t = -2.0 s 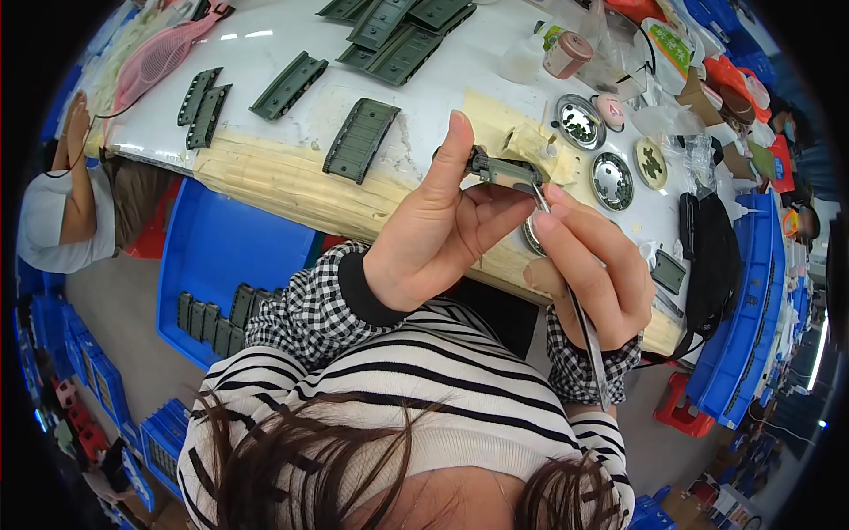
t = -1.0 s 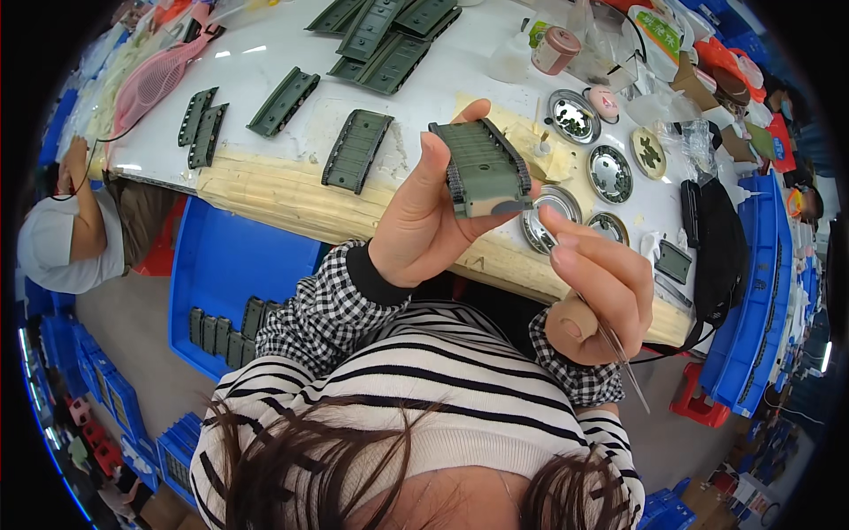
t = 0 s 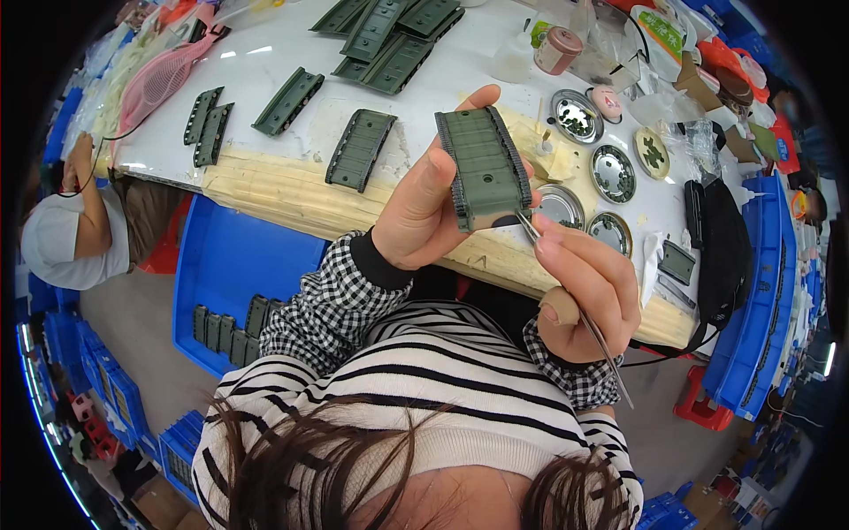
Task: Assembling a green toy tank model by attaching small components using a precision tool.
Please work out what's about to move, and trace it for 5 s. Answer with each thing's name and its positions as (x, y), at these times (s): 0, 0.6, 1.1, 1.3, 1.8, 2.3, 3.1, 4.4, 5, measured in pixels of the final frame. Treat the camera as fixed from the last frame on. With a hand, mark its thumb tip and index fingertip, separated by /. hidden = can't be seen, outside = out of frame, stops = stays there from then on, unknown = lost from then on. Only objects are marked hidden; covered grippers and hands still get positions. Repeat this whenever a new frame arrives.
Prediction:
green toy tank hull: (483, 167) (483, 168) (481, 169) (482, 171) (447, 188) (467, 217) (508, 277) (462, 195) (446, 185)
metal tweezers: (581, 311) (582, 311) (583, 309) (609, 301) (601, 248) (600, 248) (598, 241) (591, 215) (577, 207)
right hand: (512, 296)/(537, 243) (516, 285)/(531, 244) (521, 285)/(535, 244) (551, 287)/(569, 241) (566, 237)/(567, 231) (565, 233)/(565, 229) (571, 234)/(544, 233) (559, 193)/(547, 189) (546, 191)/(538, 185)

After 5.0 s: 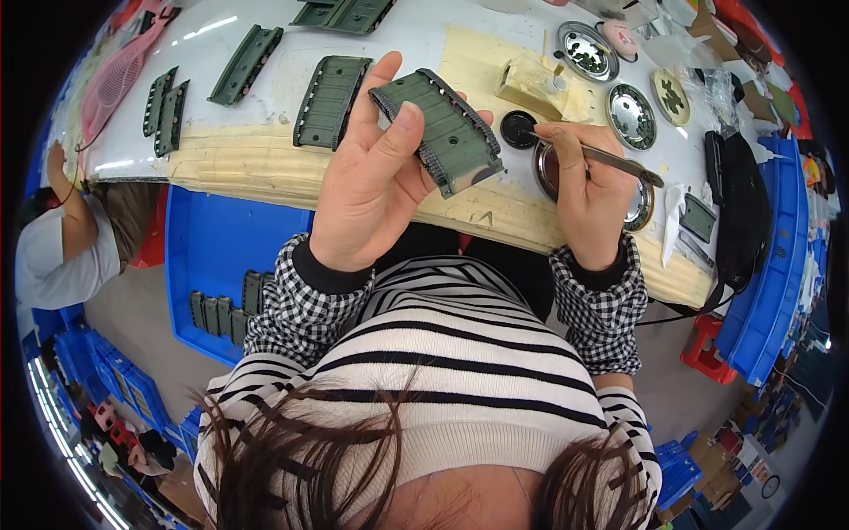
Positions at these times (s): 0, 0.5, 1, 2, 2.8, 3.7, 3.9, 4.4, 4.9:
green toy tank hull: (438, 132) (468, 123) (467, 125) (478, 124) (475, 91) (504, 241) (484, 186) (473, 168) (472, 167)
metal tweezers: (597, 155) (615, 257) (607, 254) (595, 280) (604, 213) (685, 246) (665, 128) (632, 113) (624, 143)
left hand: (397, 98)/(416, 59) (435, 95)/(445, 65) (441, 98)/(439, 68) (436, 91)/(463, 62) (404, 48)/(487, 79) (486, 256)/(527, 227) (490, 196)/(502, 152) (476, 183)/(477, 136) (475, 182)/(476, 141)
right hand: (560, 136)/(549, 128) (556, 230)/(542, 193) (545, 218)/(536, 192) (523, 258)/(540, 204) (570, 164)/(578, 119) (664, 181)/(654, 135) (654, 116)/(653, 107) (634, 111)/(636, 102) (665, 119)/(661, 101)

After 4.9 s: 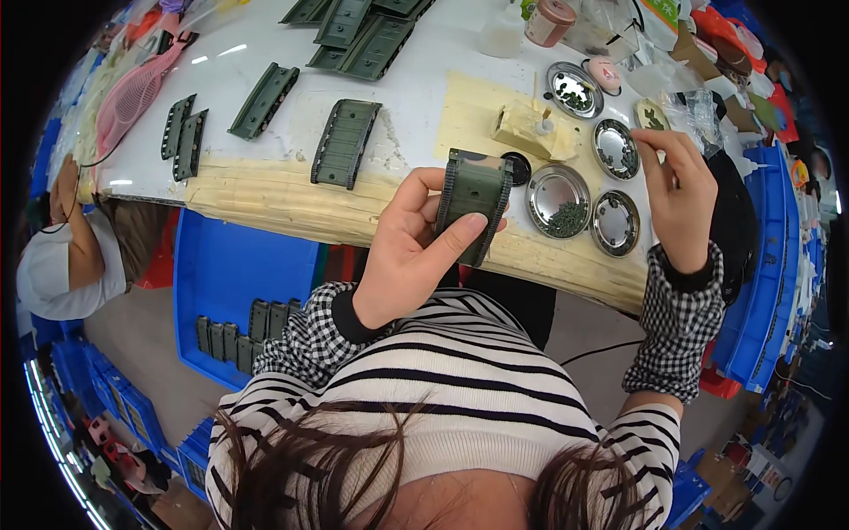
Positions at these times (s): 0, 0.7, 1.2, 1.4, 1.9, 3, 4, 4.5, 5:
green toy tank hull: (472, 204) (485, 216) (486, 225) (492, 218) (488, 226) (487, 204) (511, 221) (512, 224) (486, 208)
metal tweezers: (610, 175) (581, 255) (547, 288) (641, 262) (626, 223) (557, 291) (559, 263) (547, 280) (604, 147)
left hand: (475, 218)/(475, 180) (484, 238)/(485, 196) (485, 243)/(488, 202) (496, 238)/(497, 198) (491, 233)/(469, 155) (495, 212)/(518, 216) (496, 240)/(519, 170) (493, 242)/(525, 173) (487, 216)/(483, 156)
right hand: (647, 148)/(642, 132) (536, 194)/(541, 177) (536, 227)/(532, 193) (611, 219)/(621, 203) (614, 218)/(614, 208) (512, 230)/(518, 215) (536, 196)/(540, 182) (542, 210)/(533, 189) (586, 134)/(578, 105)

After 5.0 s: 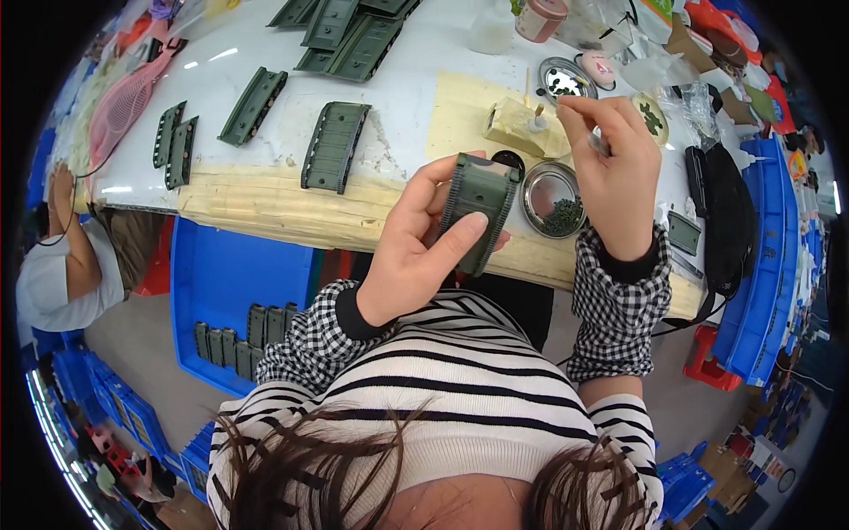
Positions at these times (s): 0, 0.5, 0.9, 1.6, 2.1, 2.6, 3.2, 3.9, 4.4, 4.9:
green toy tank hull: (479, 209) (464, 230) (466, 238) (464, 233) (471, 199) (472, 224) (463, 235) (459, 234) (467, 205) (362, 180)
metal tweezers: (598, 143) (664, 203) (634, 209) (638, 183) (642, 211) (610, 211) (631, 207) (631, 213) (634, 169) (613, 152)
thin glue applicator needle: (539, 111) (544, 137) (548, 167) (575, 131) (552, 147) (525, 166) (549, 172) (543, 166) (569, 121) (543, 112)
left hand: (481, 218)/(474, 156) (449, 192)/(492, 163) (451, 197)/(503, 179) (441, 193)/(492, 168) (474, 217)/(480, 151) (488, 239)/(497, 173) (433, 177)/(503, 175) (436, 178)/(500, 186) (433, 214)/(457, 145) (330, 157)/(347, 120)
right hand: (579, 131)/(571, 101) (597, 129)/(598, 114) (583, 157)/(563, 145) (599, 126)/(593, 123) (596, 139)/(591, 130) (551, 159)/(542, 154) (593, 155)/(571, 143) (588, 163)/(565, 152) (589, 113)/(590, 110) (583, 127)/(588, 97)

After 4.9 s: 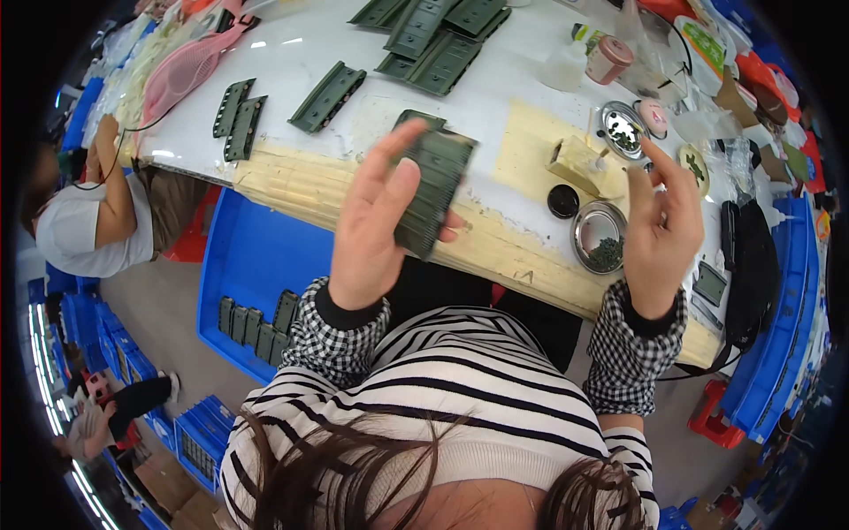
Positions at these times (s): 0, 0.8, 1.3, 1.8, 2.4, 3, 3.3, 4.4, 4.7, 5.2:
green toy tank hull: (432, 189) (361, 144) stops
green toy tank hull: (326, 97) (326, 97) (441, 167) (511, 236) (549, 258) (548, 268) (547, 269) (551, 267) (515, 230) (484, 215)
metal tweezers: (659, 199) (648, 282) (648, 274) (640, 271) (631, 324) (632, 310) (630, 314) (642, 292) (653, 243) (626, 217)
left hand: (410, 163)/(424, 130) (333, 96)/(305, 66) (402, 156)/(475, 110) (533, 219)/(540, 179) (573, 236)/(566, 267) (554, 220)/(570, 255) (551, 218)/(570, 254) (549, 218)/(568, 256) (532, 222)/(524, 156) (497, 196)/(506, 169)
right hand: (636, 173)/(644, 145) (740, 328)/(652, 239) (618, 261)/(620, 241) (608, 256)/(607, 253) (576, 302)/(598, 270) (582, 297)/(600, 261) (577, 298)/(597, 264) (623, 275)/(606, 252) (632, 219)/(611, 211) (596, 202)/(591, 203)

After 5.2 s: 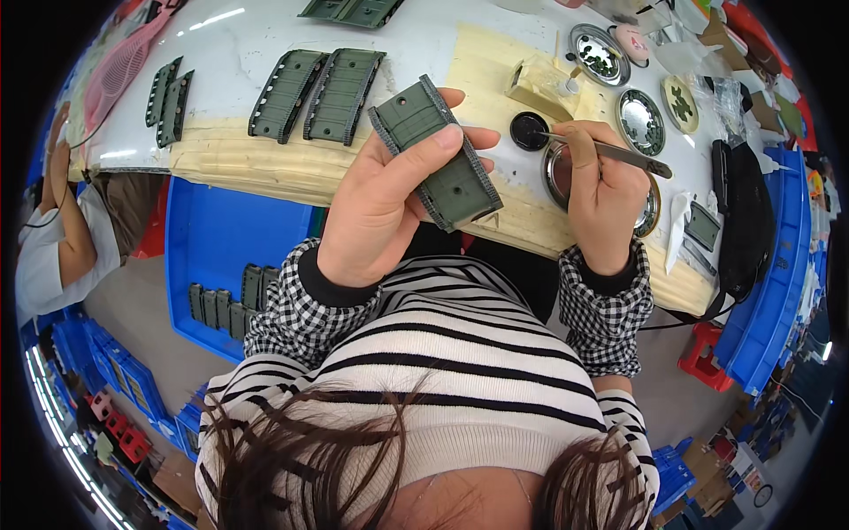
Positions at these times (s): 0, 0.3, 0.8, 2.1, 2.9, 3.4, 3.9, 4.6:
green toy tank hull: (435, 154) (429, 157) (440, 150) (449, 150) (456, 146) (463, 145) (468, 144) (453, 141)
metal tweezers: (608, 150) (606, 150) (646, 243) (617, 239) (602, 266) (601, 275) (597, 281) (648, 215)
left hand: (443, 128)/(456, 98) (432, 123)/(447, 99) (441, 126)/(449, 96) (454, 129)/(463, 104) (458, 121)/(472, 98) (462, 122)/(479, 101) (467, 124)/(490, 99) (457, 133)/(475, 94)
right hand: (571, 132)/(564, 133) (567, 133)/(563, 132) (617, 219)/(584, 186) (567, 210)/(552, 190) (533, 245)/(546, 203) (568, 251)/(552, 205) (528, 261)/(550, 217) (619, 189)/(610, 183)

